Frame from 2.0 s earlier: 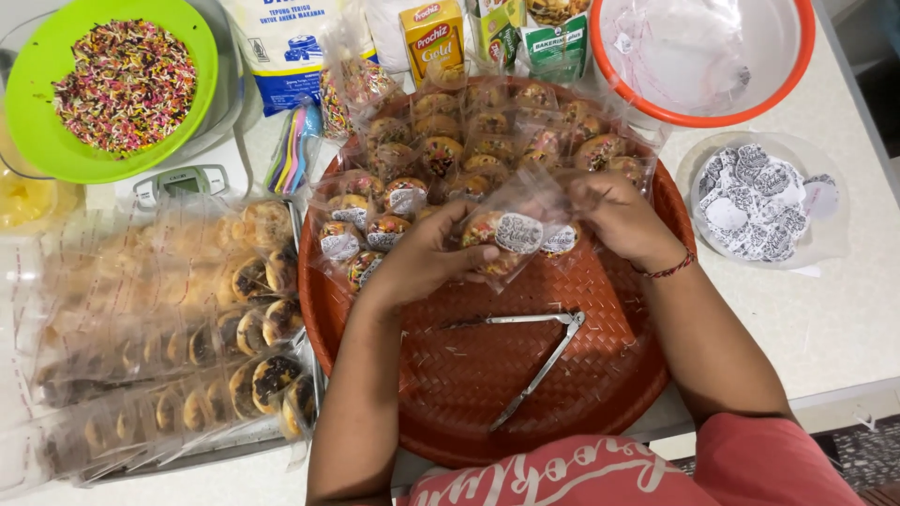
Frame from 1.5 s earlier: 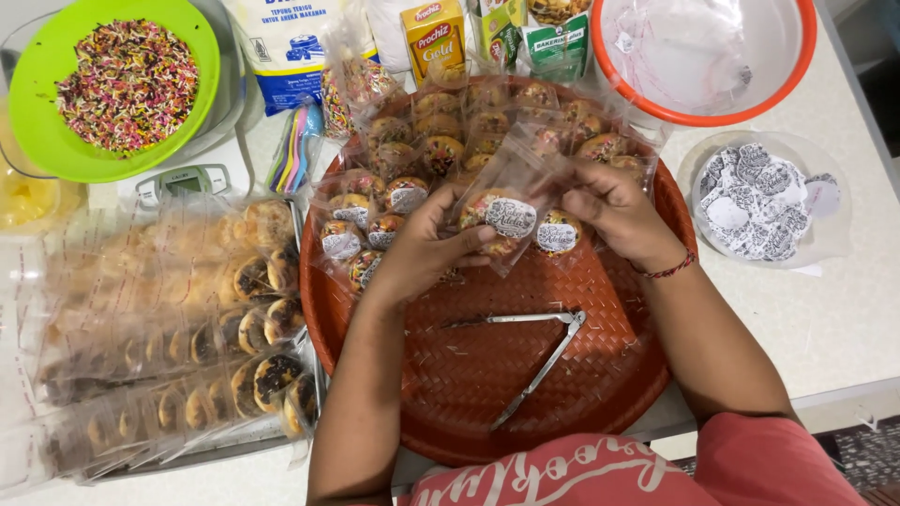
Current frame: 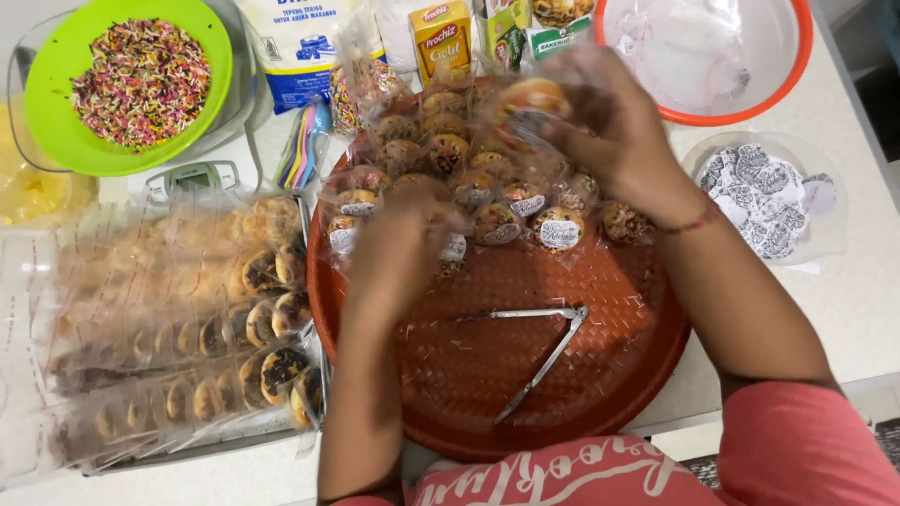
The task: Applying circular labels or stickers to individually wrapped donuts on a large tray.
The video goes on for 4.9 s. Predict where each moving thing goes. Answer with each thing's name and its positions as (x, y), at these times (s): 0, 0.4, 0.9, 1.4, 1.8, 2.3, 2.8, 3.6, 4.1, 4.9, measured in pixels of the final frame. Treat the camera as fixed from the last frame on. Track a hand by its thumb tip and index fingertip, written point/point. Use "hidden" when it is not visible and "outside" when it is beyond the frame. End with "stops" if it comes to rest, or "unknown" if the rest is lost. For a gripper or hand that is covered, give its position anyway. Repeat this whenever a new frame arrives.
wrapped sprinkle donut with label: (532, 110) (437, 102) (402, 155) (417, 194) stops
wrapped donut with label: (447, 253) (447, 253) (447, 253) (444, 266) (450, 280) (441, 239) (443, 238) (457, 234) stops
left hand: (450, 219)/(459, 228) (423, 245)/(440, 153) (424, 254)/(435, 214) (442, 289)/(415, 262) (446, 307)/(428, 243) (435, 265)/(410, 241) (440, 266)/(406, 235) (442, 275)/(405, 240) (437, 267)/(402, 233) (457, 269)/(424, 232)
right hand: (540, 122)/(539, 75) (457, 108)/(443, 88) (430, 170)/(422, 153) (481, 237)/(479, 210) (498, 240)/(484, 222) (497, 244)/(493, 231) (497, 249)/(492, 225) (671, 88)/(664, 90) (717, 41)/(727, 49) (715, 3)/outside

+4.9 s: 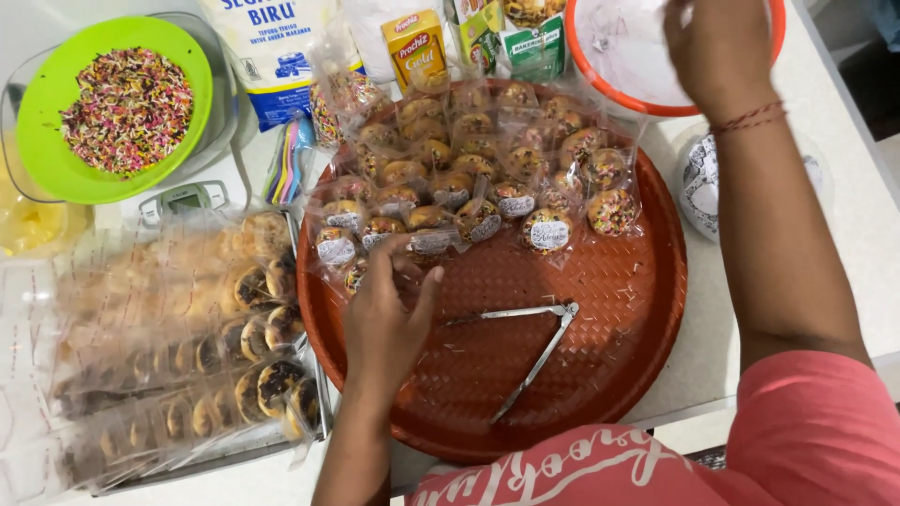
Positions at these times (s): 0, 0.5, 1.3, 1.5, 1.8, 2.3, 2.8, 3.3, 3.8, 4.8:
wrapped sprinkle donut: hidden hidden (483, 149) (471, 259) (429, 248) (427, 248) (433, 248) (434, 248) (440, 250) (465, 261)
round printed paper label: hidden hidden hidden hidden hidden hidden (746, 176) (752, 177) (615, 175) (499, 207)
left hand: (439, 274)/(406, 239) (455, 271)/(428, 235) (491, 272)/(421, 201) (502, 274)/(483, 243) (456, 256)/(440, 233) (453, 253)/(437, 230) (459, 252)/(439, 227) (458, 252)/(440, 230) (465, 257)/(447, 226) (486, 288)/(479, 247)
right hand: outside (494, 140)/(498, 136) (510, 153)/(516, 152) (553, 221)/(528, 181) (719, 186)/(728, 160) (725, 189)/(728, 201) (755, 177)/(759, 172) (727, 195)/(754, 199) (625, 184)/(618, 131) (510, 195)/(504, 182)

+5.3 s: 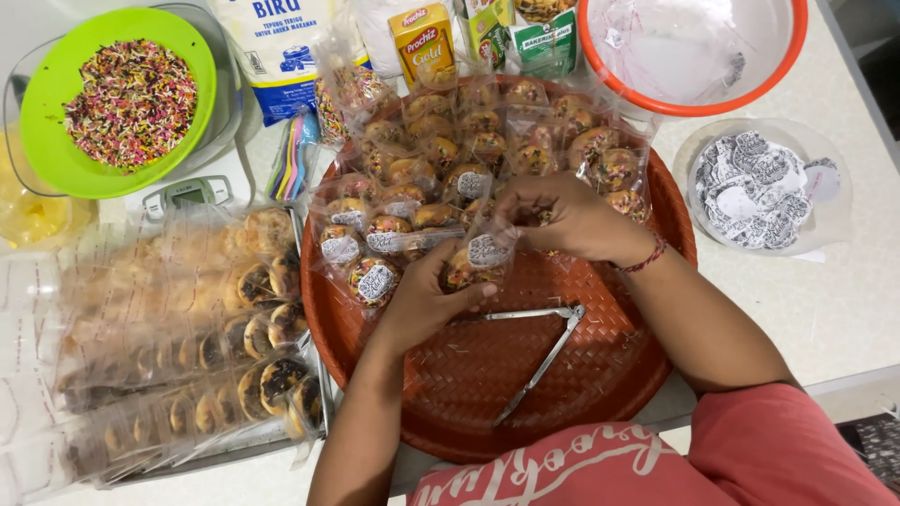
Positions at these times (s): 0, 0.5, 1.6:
wrapped sprinkle donut: (472, 260) (466, 254) (547, 107)
round printed paper label: (487, 250) (469, 256) (543, 118)
left hand: (493, 284)/(483, 255) (484, 275)/(477, 233) (461, 209)/(503, 161)
right hand: (501, 236)/(496, 222) (503, 212)/(502, 240) (561, 129)/(568, 51)

